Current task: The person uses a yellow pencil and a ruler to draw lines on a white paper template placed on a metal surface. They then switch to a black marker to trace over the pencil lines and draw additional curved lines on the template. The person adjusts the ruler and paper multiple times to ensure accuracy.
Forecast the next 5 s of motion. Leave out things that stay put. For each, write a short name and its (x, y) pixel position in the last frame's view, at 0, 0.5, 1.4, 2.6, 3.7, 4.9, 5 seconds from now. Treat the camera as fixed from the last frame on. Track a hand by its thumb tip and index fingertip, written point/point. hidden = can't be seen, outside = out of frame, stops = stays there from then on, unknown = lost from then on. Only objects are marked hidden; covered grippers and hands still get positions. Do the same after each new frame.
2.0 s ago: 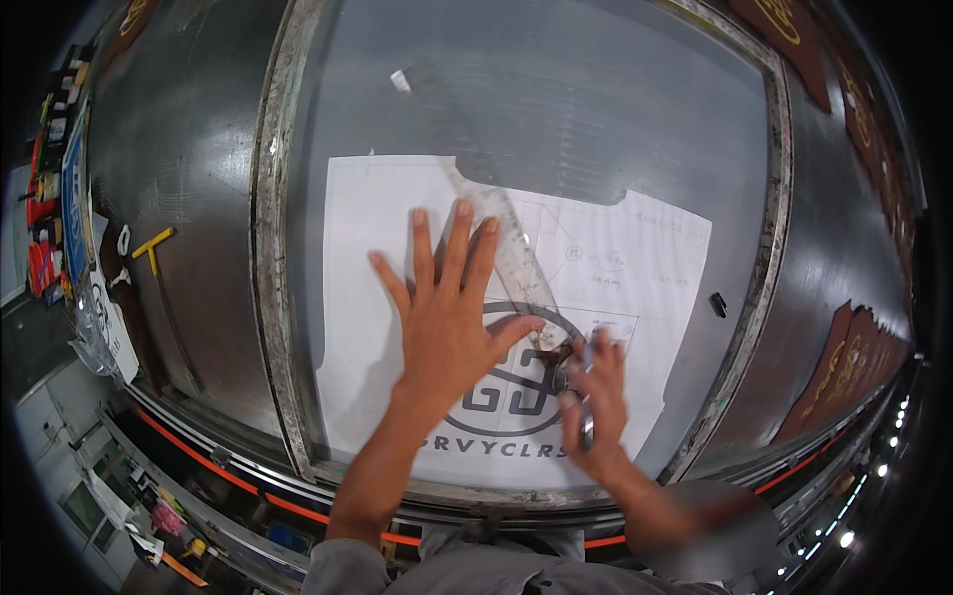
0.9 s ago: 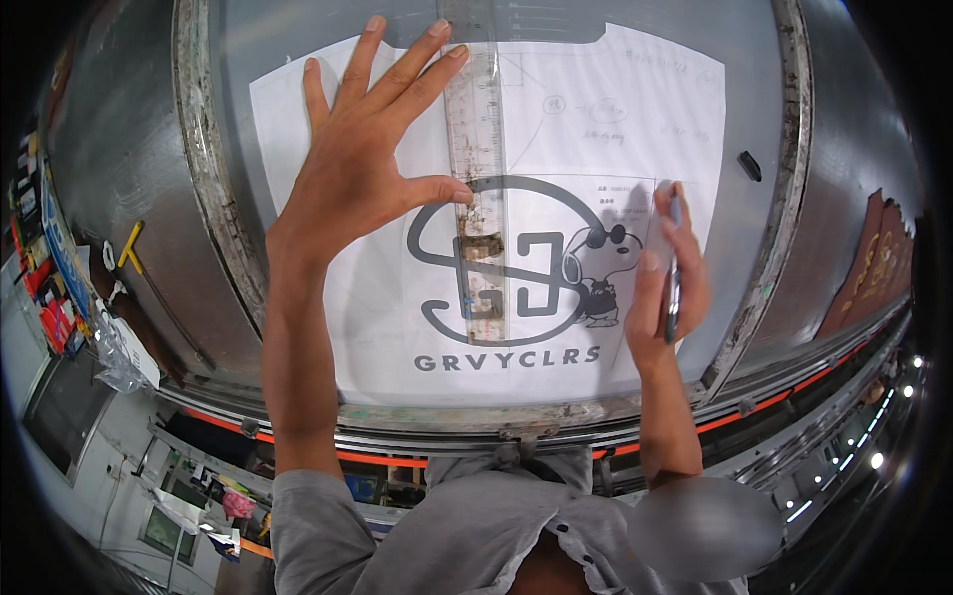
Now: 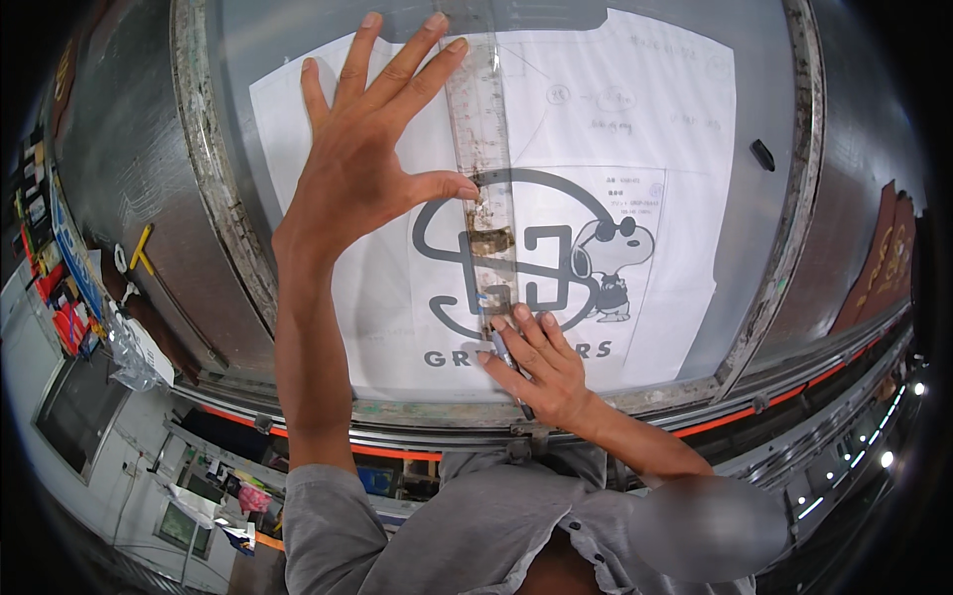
black and silver marker: (511, 369) (512, 367) (516, 368) (527, 393) (583, 14) outside outside
left hand: (459, 195)/(468, 55) (460, 196)/(470, 55) (467, 198)/(465, 60) (467, 195)/(469, 58) (475, 214)/(469, 63) (463, 219)/(451, 68) (459, 221)/(443, 69)
right hand: (502, 363)/(485, 353) (501, 363)/(487, 351) (510, 367)/(493, 353) (515, 383)/(505, 376) outside/(554, 10) outside outside

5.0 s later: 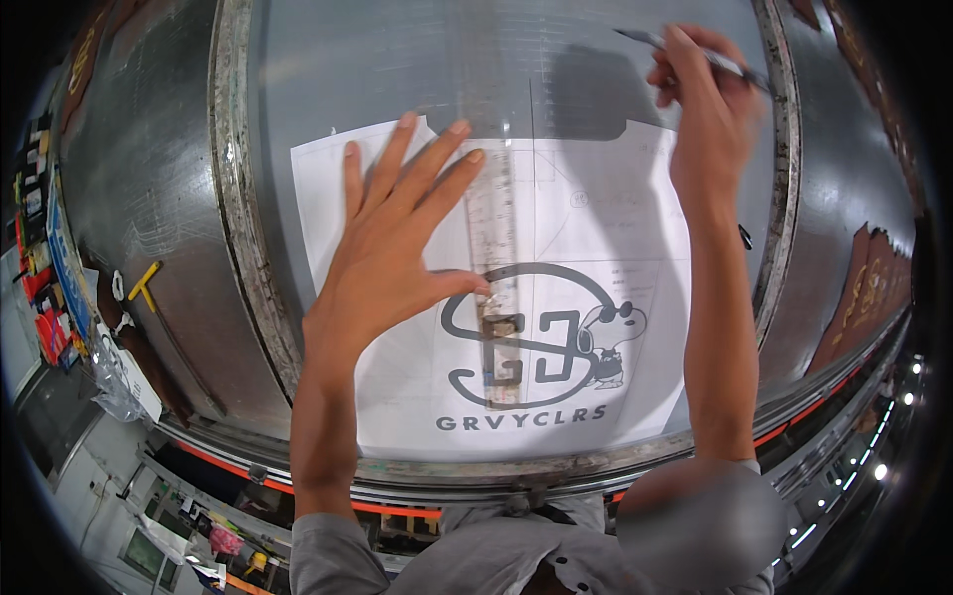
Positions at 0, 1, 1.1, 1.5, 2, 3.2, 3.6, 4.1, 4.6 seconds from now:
clear plastic ruler: (490, 211) (416, 255) (417, 256) (411, 256) (406, 257) (423, 234) (423, 235) hidden hidden
black and silver marker: (695, 55) (516, 65) (505, 65) (628, 67) (524, 231) (516, 110) stops
left hand: (480, 300)/(478, 161) (489, 325)/(403, 259) (491, 326)/(405, 261) (488, 327)/(397, 259) (472, 323)/(394, 264) (500, 334)/(414, 267) (501, 333)/(414, 267) unknown
right hand: (672, 33)/(663, 31) (472, 75)/(485, 72) (460, 78)/(473, 74) (528, 65)/(534, 51) (476, 231)/(484, 219) (478, 109)/(489, 114) (473, 110)/(488, 114) (477, 117)/(492, 121) (480, 119)/(496, 123)

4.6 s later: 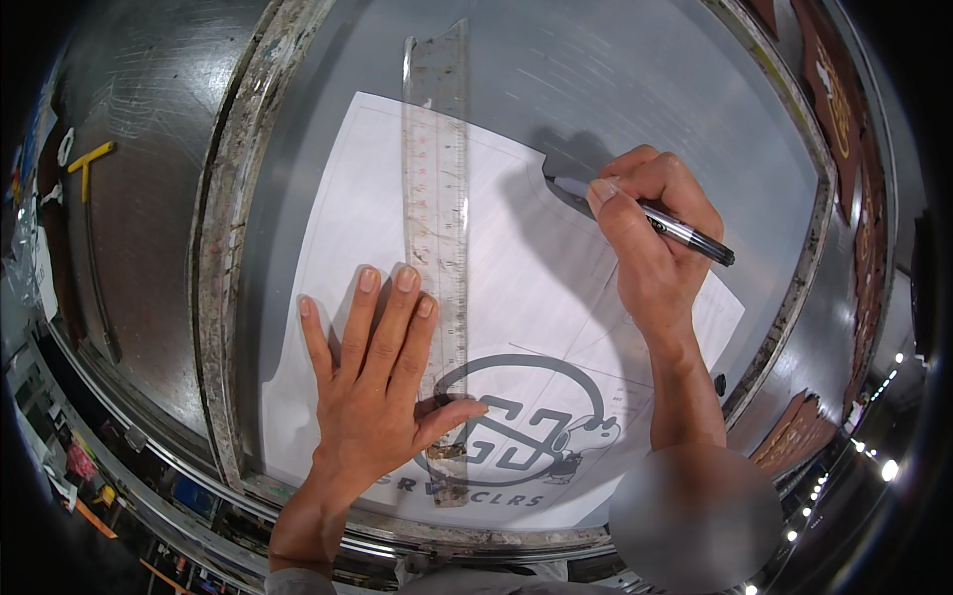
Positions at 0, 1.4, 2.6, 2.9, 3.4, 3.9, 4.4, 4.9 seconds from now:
clear plastic ruler: hidden (423, 273) (417, 274) (415, 274) (411, 273) (403, 272) stops
black and silver marker: (643, 216) (647, 151) (644, 150) (651, 151) (660, 153) (671, 156) (673, 158) (656, 163)
right hand: (600, 193)/(613, 207) (611, 156)/(629, 163) (615, 173)/(634, 164) (622, 179)/(638, 170) (631, 186)/(656, 173) (637, 179)/(693, 163) (633, 192)/(691, 178) (643, 202)/(675, 185)

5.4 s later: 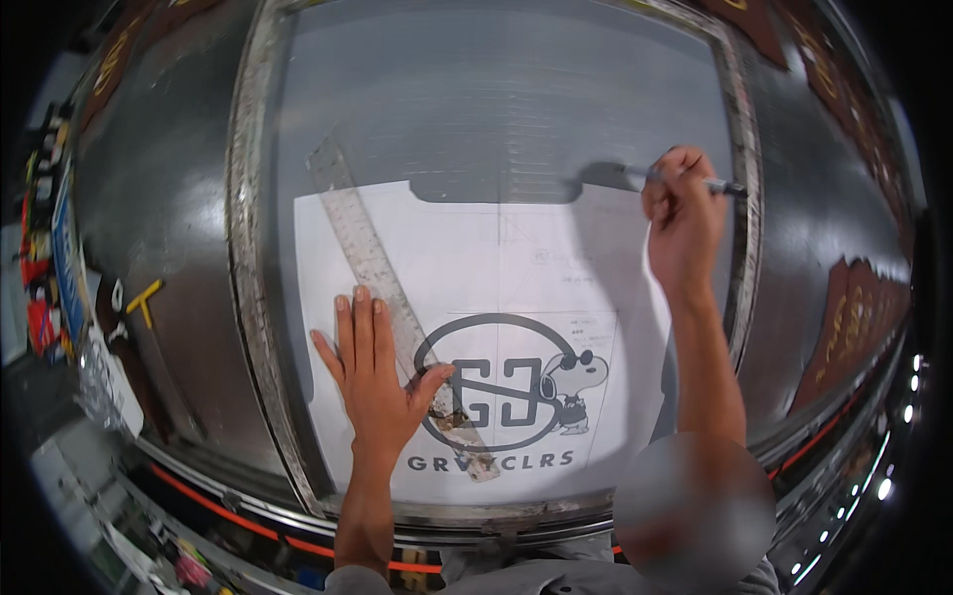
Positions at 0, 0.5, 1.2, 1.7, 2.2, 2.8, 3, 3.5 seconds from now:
clear plastic ruler: (389, 305) (392, 302) (378, 303) (377, 303) (375, 303) (374, 303) stops
black and silver marker: (682, 180) (648, 211) (637, 219) (638, 224) (636, 227) (631, 265) (614, 258) (606, 263)
left hand: (454, 366)/(378, 302) (448, 367)/(379, 304) (435, 376)/(372, 309) (446, 384)/(370, 309) unknown
right hand: (675, 165)/(670, 164) (632, 193)/(634, 208) (618, 206)/(622, 216) (619, 208)/(625, 222) (617, 213)/(623, 224) (620, 243)/(624, 253) (601, 235)/(604, 247) (595, 238)/(599, 250)

